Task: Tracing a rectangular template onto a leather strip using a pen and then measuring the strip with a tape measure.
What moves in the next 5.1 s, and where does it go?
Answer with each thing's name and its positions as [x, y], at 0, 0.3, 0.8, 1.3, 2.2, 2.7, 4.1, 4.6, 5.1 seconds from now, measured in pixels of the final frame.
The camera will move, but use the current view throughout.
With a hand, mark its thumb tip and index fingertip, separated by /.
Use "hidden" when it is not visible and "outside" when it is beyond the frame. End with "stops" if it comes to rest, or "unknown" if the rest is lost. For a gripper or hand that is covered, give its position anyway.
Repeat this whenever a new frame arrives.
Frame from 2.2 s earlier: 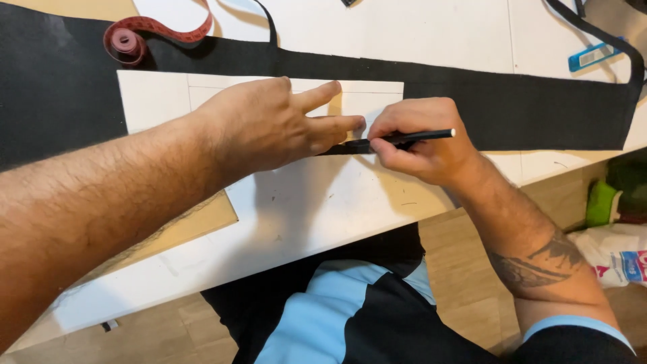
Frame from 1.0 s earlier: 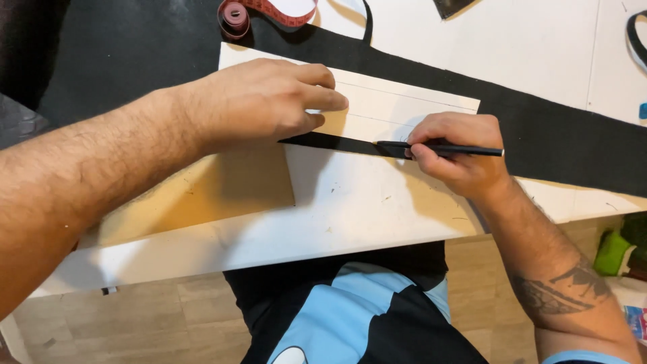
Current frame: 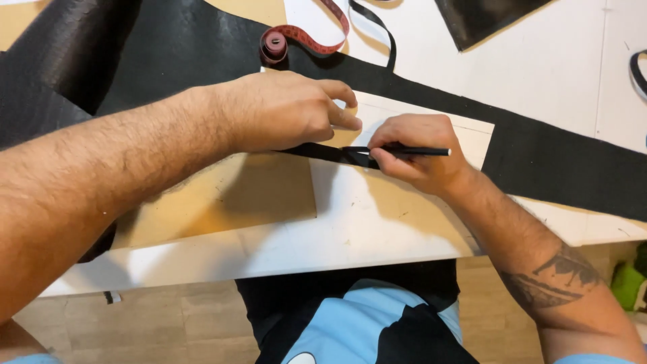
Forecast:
black pen: [398, 151] [392, 150] [377, 148] [354, 149] [333, 149] [349, 146] [476, 198] [467, 191] [471, 188]
left hand: [298, 118]/[296, 130] [291, 106]/[295, 122] [292, 110]/[293, 124] [297, 111]/[292, 125] [297, 111]/[286, 124] [306, 119]/[320, 118] [282, 117]/[308, 120] [292, 125]/[342, 120] [281, 133]/[313, 143]
right hand: [372, 146]/[377, 152] [361, 148]/[369, 152] [349, 142]/[357, 149] [325, 147]/[328, 145] [301, 146]/[305, 143] [317, 143]/[322, 142] [454, 222]/[456, 196] [438, 207]/[454, 179] [444, 205]/[456, 179]

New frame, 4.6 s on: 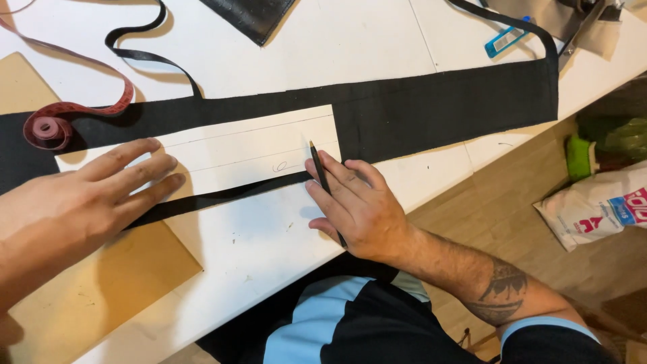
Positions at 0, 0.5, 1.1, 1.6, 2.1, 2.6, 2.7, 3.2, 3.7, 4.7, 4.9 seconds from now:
black pen: [326, 190] [327, 186] [348, 173] [344, 163] [399, 74] [392, 79] [393, 79] [393, 77] [391, 77] [298, 89] [271, 95]
left hand: [129, 199]/[177, 172] [129, 208]/[176, 198] [151, 200]/[188, 182] [312, 204]/[280, 136] [326, 198]/[282, 135] [324, 194]/[282, 134] [324, 191]/[285, 134] [330, 190]/[287, 130] [330, 189]/[289, 128] [331, 210]/[282, 129] [329, 210]/[279, 130]
right hand: [305, 218]/[307, 185] [306, 215]/[310, 183] [338, 176]/[329, 172] [335, 173]/[327, 164] [368, 78]/[370, 76] [362, 84]/[361, 81] [363, 84]/[363, 83] [363, 81]/[362, 80] [360, 83]/[360, 80] [268, 98]/[270, 96] [243, 106]/[243, 103]

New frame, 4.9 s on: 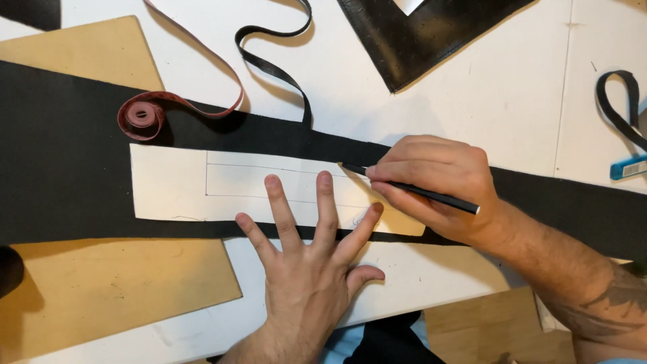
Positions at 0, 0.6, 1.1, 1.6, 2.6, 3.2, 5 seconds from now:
black pen: [409, 187] [367, 194] [357, 201] [266, 190] [386, 206] [319, 206] outside
white rectangular template: [281, 190] [281, 190] [281, 190] [281, 190] [340, 210] [313, 215] [366, 239]
long black leather strip: [288, 140] [288, 140] [288, 140] [288, 140] [361, 135] [385, 142] [385, 142]
left hand: [388, 281]/[382, 201] [374, 277]/[352, 192] [353, 283]/[298, 195] [344, 283]/[283, 194] [383, 298]/[346, 200] [380, 301]/[339, 199] [312, 265]/[308, 205]
right hand: [374, 187]/[370, 179] [345, 179]/[350, 175] [339, 180]/[341, 175] [263, 169]/[267, 165] [359, 190]/[362, 182] [307, 184]/[316, 179] outside

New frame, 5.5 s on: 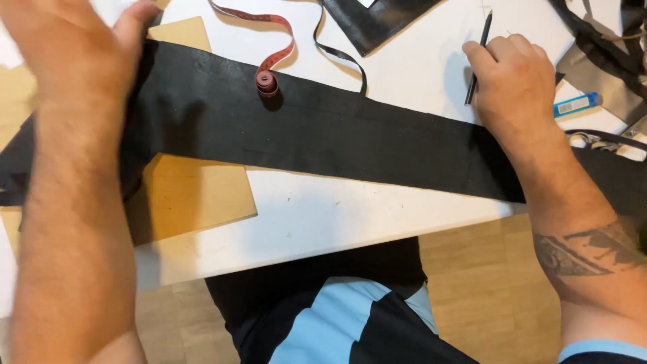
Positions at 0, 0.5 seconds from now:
black pen: [479, 57] [435, 50]
white rectangular template: [209, 74] [43, 28]
red tape measure: [266, 81] [291, 86]
left hand: [178, 23]/outside [296, 100]/[288, 84]
right hand: [480, 69]/[471, 43] [371, 139]/[367, 127]

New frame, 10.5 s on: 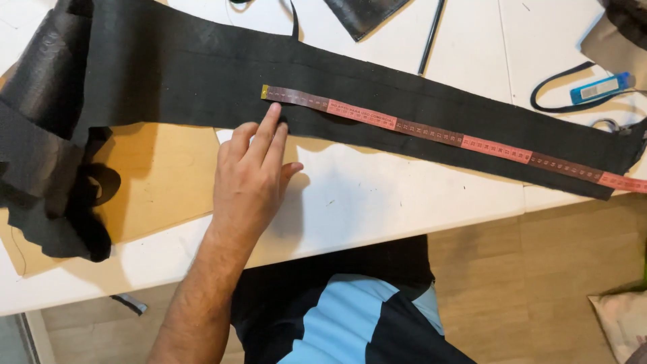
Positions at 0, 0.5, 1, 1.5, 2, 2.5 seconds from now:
red tape measure: [445, 136] [419, 145] [426, 148] [418, 149] [421, 150] [408, 143]
left hand: [297, 157]/[282, 126] [309, 179]/[277, 114] [257, 164]/[236, 165] [245, 170]/[230, 179] [262, 165]/[231, 156] [288, 170]/[250, 110]

